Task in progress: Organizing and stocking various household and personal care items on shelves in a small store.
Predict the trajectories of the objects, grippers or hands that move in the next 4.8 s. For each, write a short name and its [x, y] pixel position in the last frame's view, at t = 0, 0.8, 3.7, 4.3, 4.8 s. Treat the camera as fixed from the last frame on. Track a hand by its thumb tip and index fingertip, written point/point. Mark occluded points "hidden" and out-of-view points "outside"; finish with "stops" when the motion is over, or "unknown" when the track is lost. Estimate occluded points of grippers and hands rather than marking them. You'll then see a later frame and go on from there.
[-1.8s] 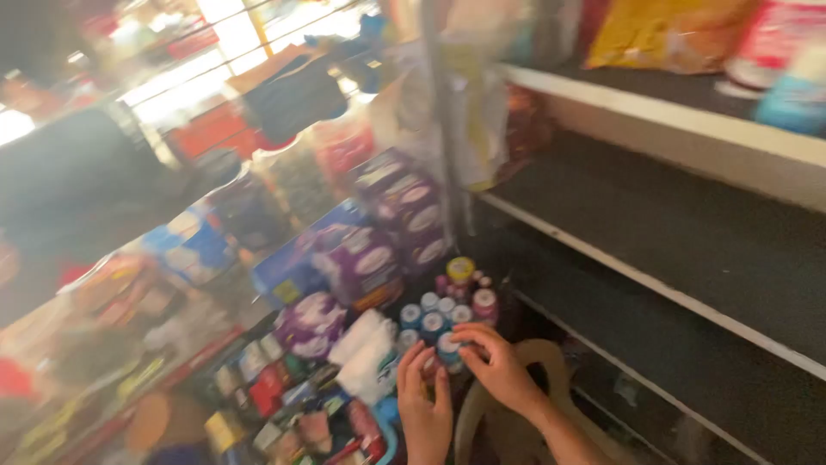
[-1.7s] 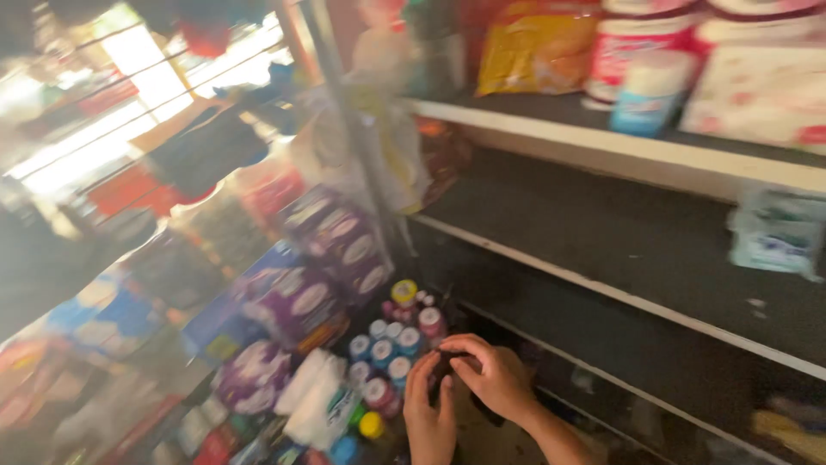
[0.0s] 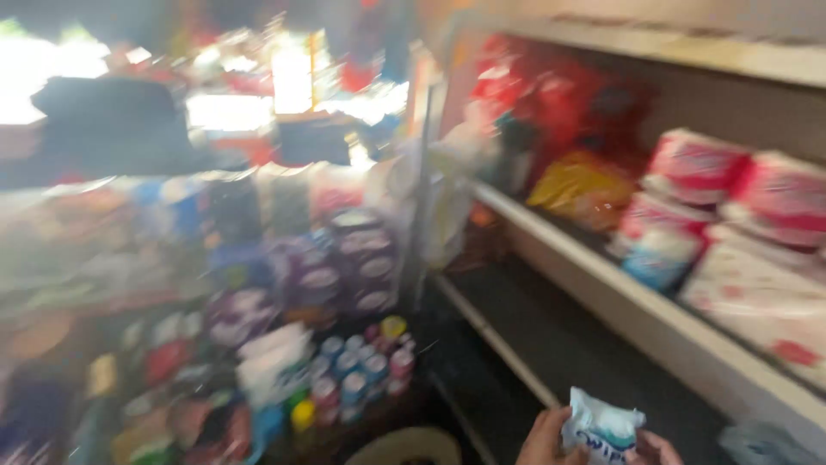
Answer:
white and teal wipes pack: [603, 430] [357, 312] [341, 296] stops
white and teal wipes pack: [768, 446] hidden [526, 376] [353, 309] hidden
left hand: [585, 445]/[570, 412] [367, 338]/[336, 309] [502, 382]/[498, 363] [339, 358]/[329, 333] unknown
right hand: [626, 443]/[627, 426] [389, 322]/[390, 319] [539, 396]/[542, 386] [382, 338]/[390, 322] unknown

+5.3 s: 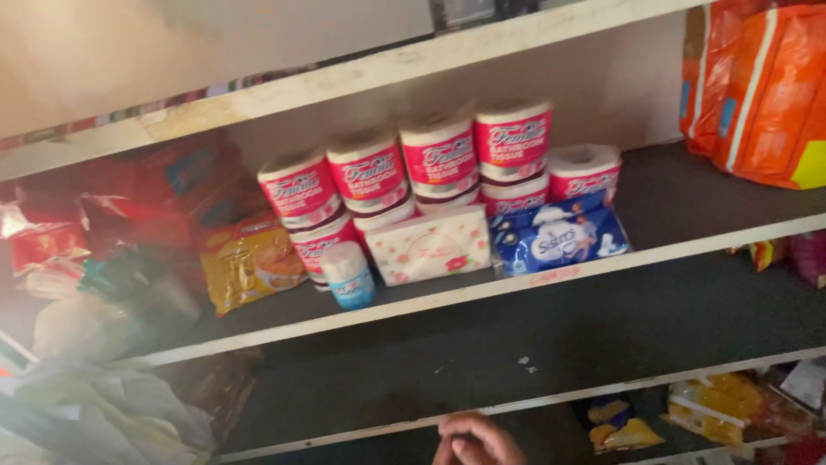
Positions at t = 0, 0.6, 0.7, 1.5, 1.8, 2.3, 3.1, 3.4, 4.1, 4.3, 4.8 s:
blue Sisters pad pack: [561, 243] [561, 243] [561, 243] [561, 243] [561, 243] [561, 243] [561, 243] [561, 244] [344, 426] outside outside
pink-wrapped toilet roll: [512, 141] [492, 143] [492, 145] [684, 370] [727, 361] [712, 321] stops
left hand: [461, 459]/[450, 429] [498, 174]/[465, 143] [507, 174]/[467, 144] [692, 415]/[649, 356] [750, 402]/[696, 347] [723, 358]/[692, 325] [653, 326]/[645, 303] [523, 287]/[504, 264] outside outside outside
right hand: [455, 436]/[441, 426] [524, 153]/[526, 109] [529, 156]/[532, 110] [712, 418]/[746, 358] [744, 386]/[760, 341] [740, 348]/[738, 322] [684, 327]/[673, 310] [612, 256]/[613, 229] [371, 441]/[364, 423] outside outside

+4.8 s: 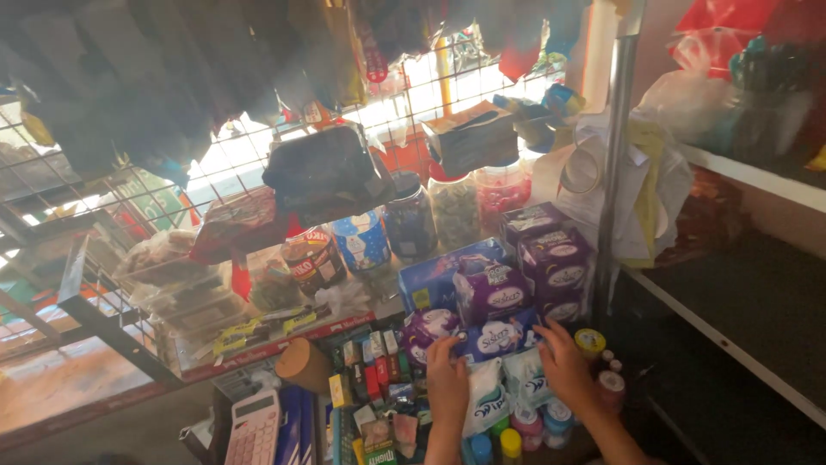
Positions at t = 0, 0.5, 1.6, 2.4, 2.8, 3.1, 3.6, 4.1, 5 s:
blue Sisters pad pack: hidden hidden hidden [629, 365] [469, 354] [463, 359] [508, 344] hidden hidden
left hand: [462, 357]/[455, 337] [778, 379]/[784, 361] unknown
right hand: [541, 343]/[538, 327] [810, 414]/[790, 388] unknown

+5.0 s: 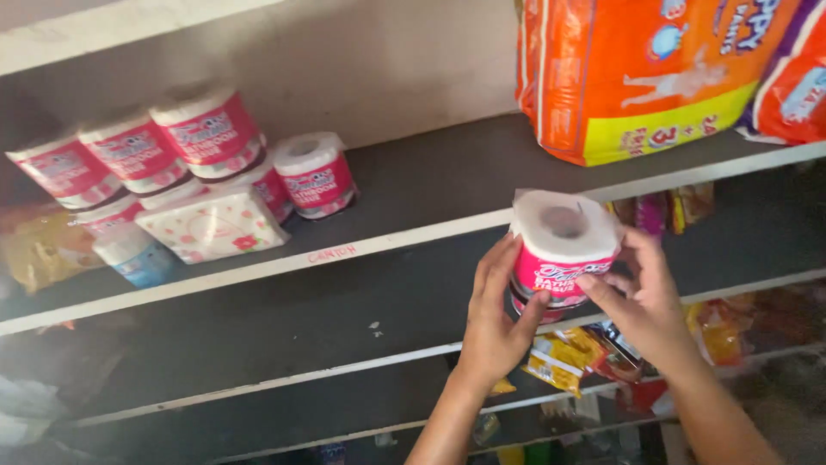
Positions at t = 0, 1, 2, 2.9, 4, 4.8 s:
white floral tissue pack: [213, 225] [213, 225] [213, 225] [213, 225] [213, 225] [99, 341]
pink-wrapped toilet roll: [314, 174] [314, 174] [297, 189] [496, 301] [489, 321] [489, 321]
left hand: [544, 293]/[518, 240] [463, 281]/[456, 260] [284, 263]/[231, 207] [492, 336]/[469, 306] [157, 276]/[103, 254] [2, 423]/outside
right hand: [585, 278]/[609, 226] [495, 278]/[490, 260] [359, 227]/[384, 185] [509, 347]/[522, 307] [266, 256]/[264, 212] [166, 336]/[179, 314]

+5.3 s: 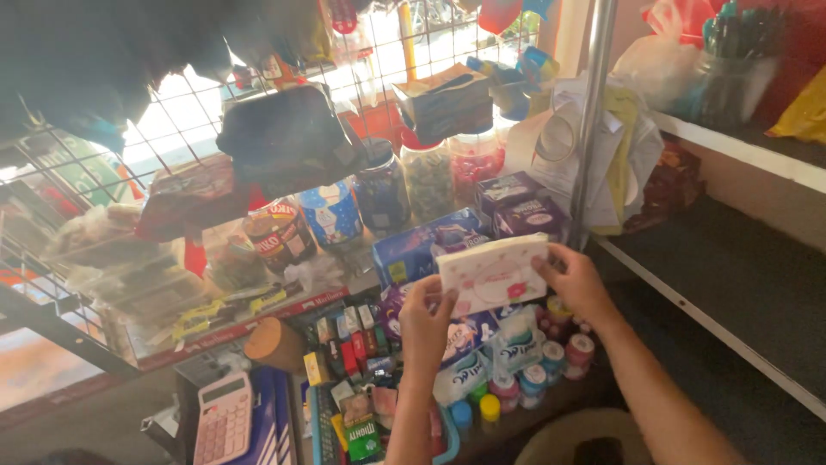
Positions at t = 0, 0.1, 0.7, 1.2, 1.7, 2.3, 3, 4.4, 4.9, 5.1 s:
white floral tissue pack: [493, 274] [474, 283] [458, 300] stops
left hand: [456, 291]/[445, 279] [436, 300]/[425, 288] [503, 312]/[505, 298] outside outside unknown
right hand: [534, 261]/[537, 252] [510, 269]/[513, 257] [550, 298]/[549, 285] outside unknown

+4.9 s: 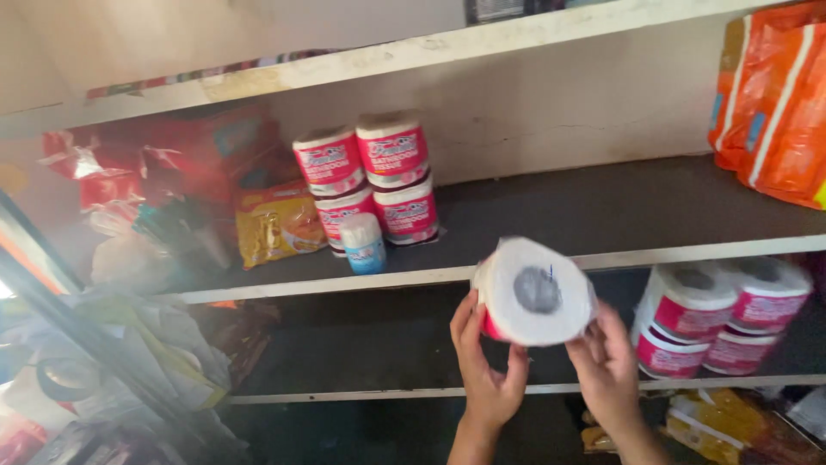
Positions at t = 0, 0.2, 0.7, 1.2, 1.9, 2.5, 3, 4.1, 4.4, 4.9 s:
pink-wrapped toilet roll: [533, 293] [585, 332] [606, 342] [631, 342] [627, 348] [624, 353] [624, 353] [624, 353] [624, 353] hidden
pink-wrapped toilet roll: [392, 149] [392, 149] [392, 149] [392, 149] [383, 156] [469, 183] [601, 349] [638, 305] stops
left hand: [519, 337]/[482, 298] [578, 376]/[550, 338] [608, 375]/[582, 346] [616, 362]/[603, 342] [364, 194]/[344, 170] [436, 246]/[398, 207] [610, 399]/[575, 352] [624, 361]/[600, 323] [606, 339]/[592, 302] [431, 240]/[385, 217]
right hand: [569, 333]/[583, 292] [606, 379]/[630, 344] [619, 392]/[631, 353] [620, 375]/[611, 349] [414, 194]/[428, 164] [496, 230]/[501, 190] [644, 379]/[640, 348] [657, 383]/[642, 351] [611, 337]/[595, 311] [444, 231]/[448, 197]

